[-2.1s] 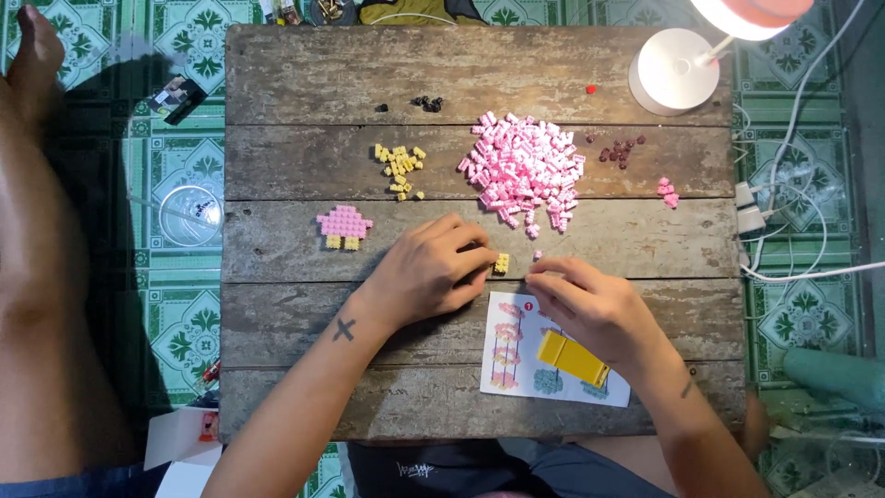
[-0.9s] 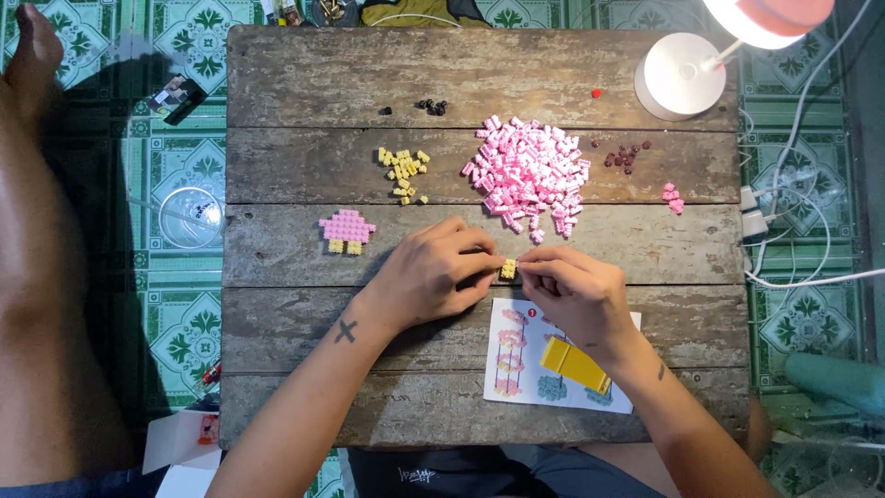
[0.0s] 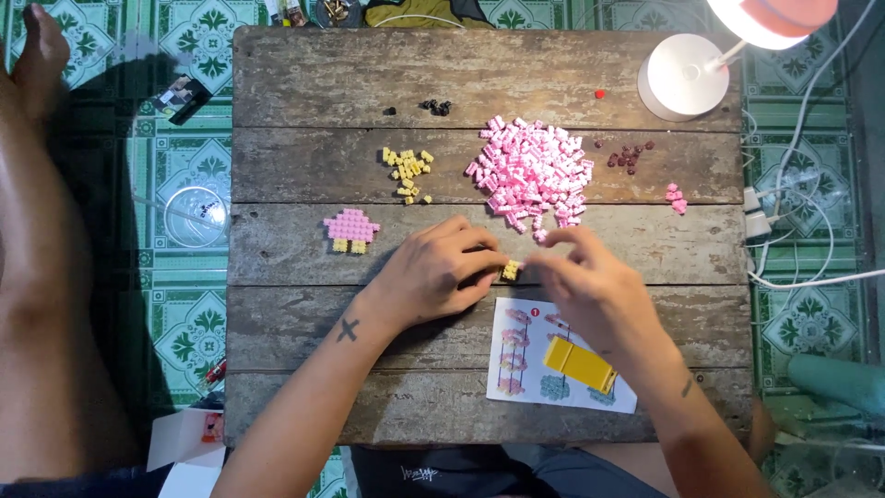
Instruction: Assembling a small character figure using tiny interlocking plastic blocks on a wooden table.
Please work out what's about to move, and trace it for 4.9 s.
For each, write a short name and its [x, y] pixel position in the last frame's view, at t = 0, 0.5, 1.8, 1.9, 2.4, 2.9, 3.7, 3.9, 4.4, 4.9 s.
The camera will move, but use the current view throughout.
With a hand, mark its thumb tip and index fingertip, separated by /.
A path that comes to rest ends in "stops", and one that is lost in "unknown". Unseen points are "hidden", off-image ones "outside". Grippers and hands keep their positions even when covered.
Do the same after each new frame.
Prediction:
yellow and pink partial block assembly: [510, 271] [499, 269] [505, 260] [505, 261] [504, 260] [492, 263] [490, 263] [490, 264] stops
tiny pink brick: [539, 235] [539, 235] [539, 235] [539, 235] hidden hidden hidden hidden [515, 256] [500, 248]
left hand: [491, 274]/[495, 268] [496, 280]/[501, 258] [488, 273]/[495, 270] [488, 274]/[495, 271] [492, 271]/[494, 268] [478, 279]/[498, 257] [497, 279]/[494, 243] [496, 281]/[493, 246] [489, 281]/[490, 259] [493, 287]/[490, 267]
right hand: [547, 270]/[529, 262] [547, 277]/[538, 264] [517, 277]/[520, 269] [517, 278]/[520, 268] [525, 262]/[519, 251] [526, 251]/[523, 241] [544, 282]/[529, 269] [542, 279]/[526, 271] [525, 273]/[518, 257] [510, 262]/[506, 253]

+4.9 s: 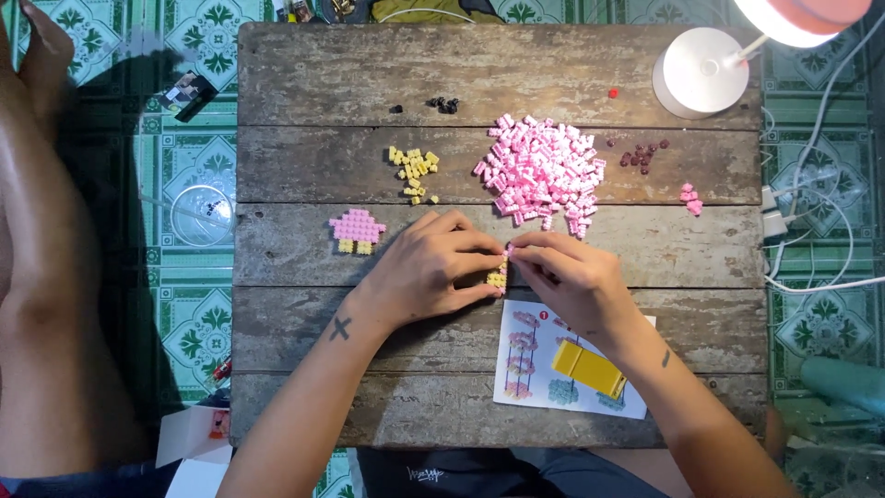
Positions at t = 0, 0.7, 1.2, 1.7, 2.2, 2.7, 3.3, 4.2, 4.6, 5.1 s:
tiny pink brick: hidden hidden [515, 216] [507, 247] stops
right hand: [517, 264]/[513, 254] [518, 268]/[511, 255] [527, 229]/[520, 220] [527, 264]/[514, 253] [517, 262]/[511, 251] [517, 259]/[514, 250] [519, 258]/[516, 251] [520, 261]/[514, 250] stops

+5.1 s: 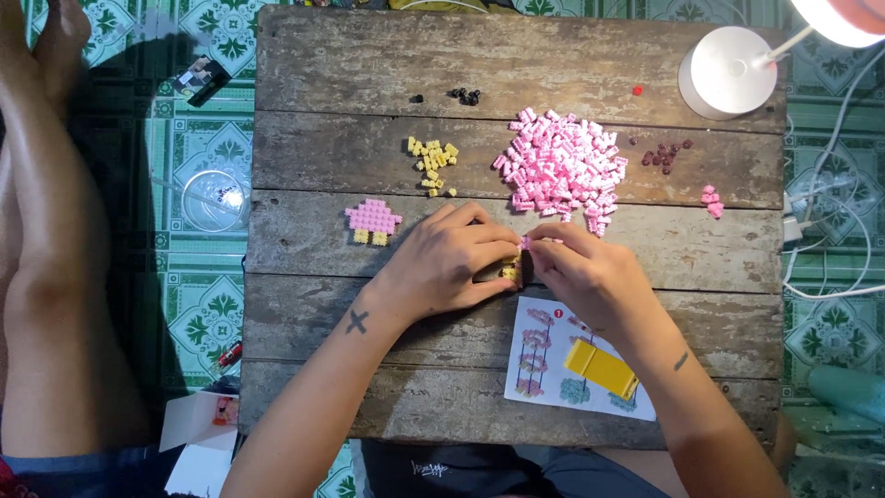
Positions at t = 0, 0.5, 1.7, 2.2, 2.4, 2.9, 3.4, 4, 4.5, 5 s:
left hand: [515, 285]/[514, 256] [510, 279]/[512, 257] [514, 283]/[515, 254] [515, 284]/[514, 255] [517, 282]/[515, 255] [513, 282]/[517, 248] [518, 286]/[521, 237] [516, 205]/[517, 211] [541, 206]/[554, 197] [544, 220]/[551, 208]
right hand: [537, 262]/[532, 248] [535, 264]/[526, 247] [537, 249]/[535, 248] [536, 252]/[534, 248] [534, 256]/[532, 249] [573, 245]/[559, 234] [573, 251]/[563, 239] [578, 235]/[569, 222] [577, 230]/[576, 213] [578, 226]/[574, 213]

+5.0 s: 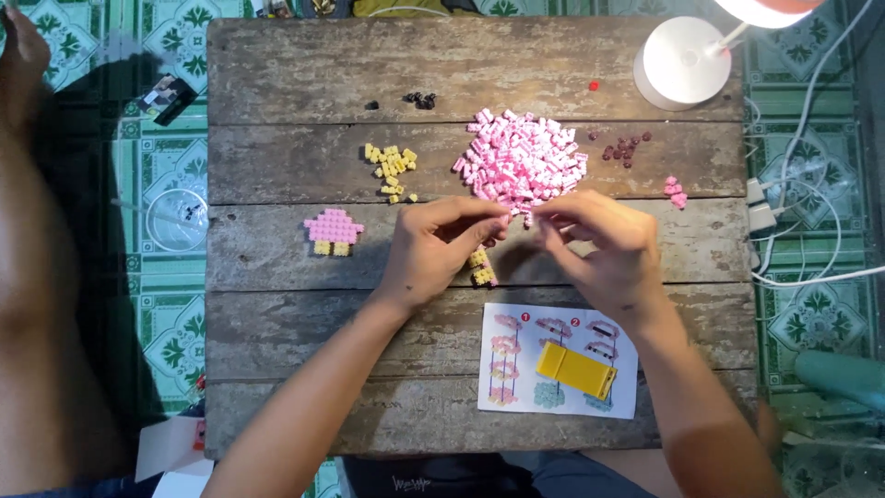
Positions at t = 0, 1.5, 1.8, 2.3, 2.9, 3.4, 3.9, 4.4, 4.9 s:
yellow and pink partial block assembly: [481, 266] [481, 266] [480, 255] [480, 227] [492, 215] [495, 219] [495, 219] [496, 219] [498, 244]
tiny pink brick: [510, 213] [516, 230] [535, 225] [530, 230] [515, 236] [516, 236] [514, 237] [513, 233] [507, 248]
left hand: [502, 220]/[508, 207] [513, 234]/[517, 217] [491, 271]/[492, 230] [488, 248]/[500, 194] [500, 239]/[497, 171] [503, 240]/[500, 175] [503, 238]/[500, 177] [504, 238]/[501, 180] [502, 226]/[493, 203]
right hand: [540, 224]/[534, 212] [520, 242]/[517, 217] [537, 233]/[537, 214] [529, 240]/[525, 216] [518, 241]/[514, 222] [516, 245]/[514, 224] [513, 243]/[514, 223] [507, 243]/[513, 223] [505, 257]/[509, 239]

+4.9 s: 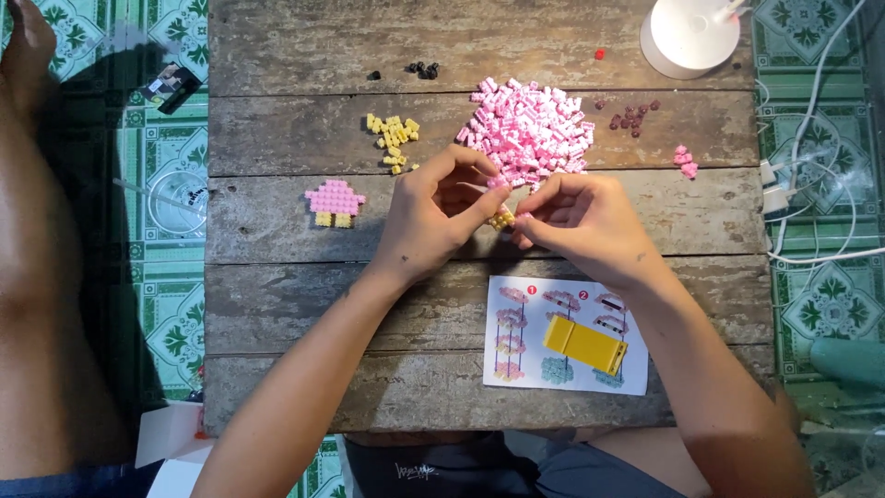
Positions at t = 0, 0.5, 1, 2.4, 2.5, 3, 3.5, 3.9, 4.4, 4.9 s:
yellow and pink partial block assembly: [502, 212] [482, 237] [494, 246] [496, 270] [494, 270] [495, 273] [492, 273] [500, 269] stops
tiny pink brick: [511, 217] [505, 232] [518, 241] hidden hidden hidden hidden [522, 264] [522, 264] hidden
tiny pink brick: hidden hidden [514, 184] [489, 237] [485, 240] [482, 242] [481, 245] [485, 247] hidden hidden
tiny pink brick: hidden hidden hidden hidden hidden hidden hidden [489, 179] [506, 234] [501, 230]
left hand: [505, 192]/[496, 169] [465, 217]/[473, 208] [479, 229]/[477, 220] [472, 266]/[479, 255] [472, 264]/[477, 257] [470, 264]/[466, 262] stops
right hand: [509, 227]/[513, 211] [542, 194]/[534, 185] [529, 192]/[522, 181] [503, 247]/[497, 239] [500, 248]/[494, 240] [495, 250]/[488, 242] [501, 261]/[490, 251] [512, 182]/[506, 174] [525, 243]/[515, 231] [513, 240]/[506, 229]

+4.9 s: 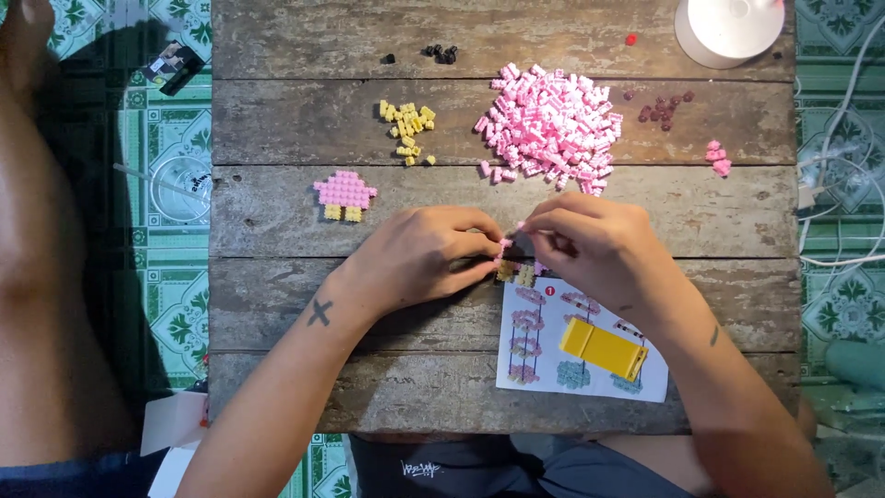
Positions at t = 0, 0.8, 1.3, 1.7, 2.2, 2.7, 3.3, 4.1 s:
tiny pink brick: [520, 227] [506, 240] [512, 238] [513, 239] [514, 238] hidden hidden hidden
tiny pink brick: [507, 173] [507, 173] [506, 174] [511, 191] [518, 213] [524, 237] [513, 238] [520, 236]
right hand: [532, 238]/[526, 226] [525, 250]/[517, 242] [521, 184]/[515, 172] [551, 233]/[544, 221] [543, 238]/[538, 223] [530, 251]/[531, 241] [527, 252]/[518, 243] [540, 214]/[535, 201]

